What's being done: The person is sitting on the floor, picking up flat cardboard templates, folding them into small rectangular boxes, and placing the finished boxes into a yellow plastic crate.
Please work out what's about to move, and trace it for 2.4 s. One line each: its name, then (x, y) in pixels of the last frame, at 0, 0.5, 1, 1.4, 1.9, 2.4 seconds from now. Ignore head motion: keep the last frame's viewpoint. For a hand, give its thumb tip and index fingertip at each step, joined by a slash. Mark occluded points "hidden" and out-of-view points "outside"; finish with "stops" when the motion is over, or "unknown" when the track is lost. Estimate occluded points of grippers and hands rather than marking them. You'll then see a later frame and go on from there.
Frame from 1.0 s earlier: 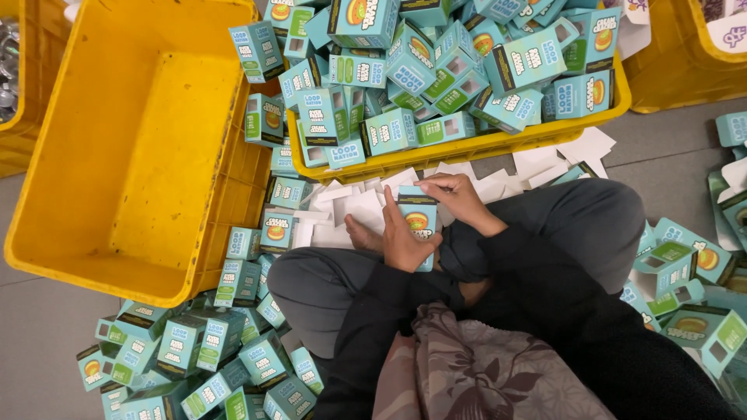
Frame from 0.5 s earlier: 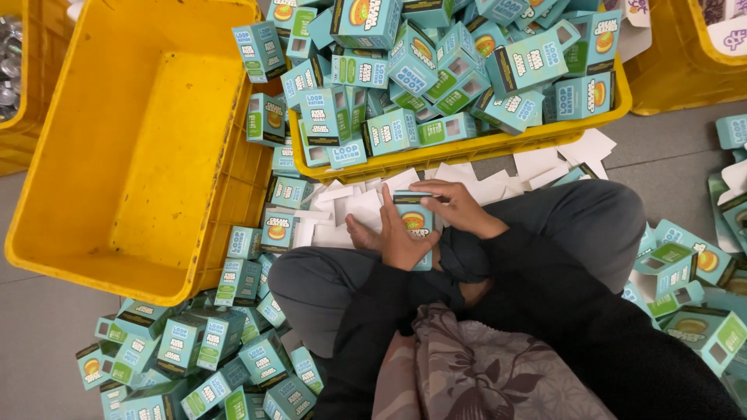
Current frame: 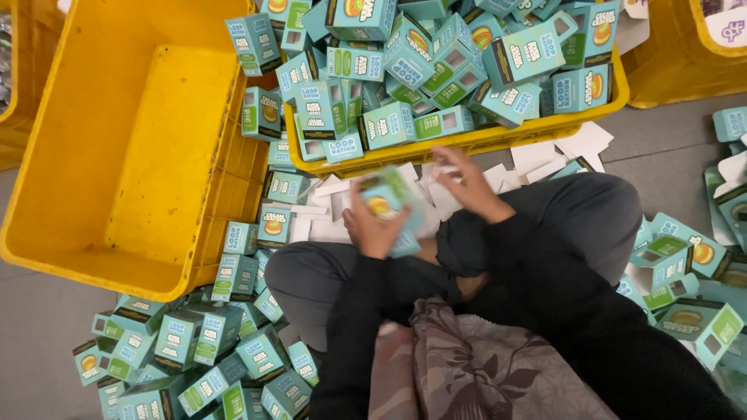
teal printed cardboard box: (389, 209) (307, 207) (312, 207) stops
white cardboard insert: hidden (400, 194) (404, 189) (388, 207) (364, 227) (361, 232)
left hand: (405, 207)/(360, 177) (276, 194)/(308, 188) (281, 193)/(310, 189) (282, 193)/(310, 187) (281, 196)/(311, 189) (283, 199)/(308, 185)
right hand: (435, 178)/(429, 153) (421, 206)/(406, 185) (415, 178)/(414, 171) (382, 219)/(382, 186) (369, 223)/(362, 206) (371, 242)/(354, 221)

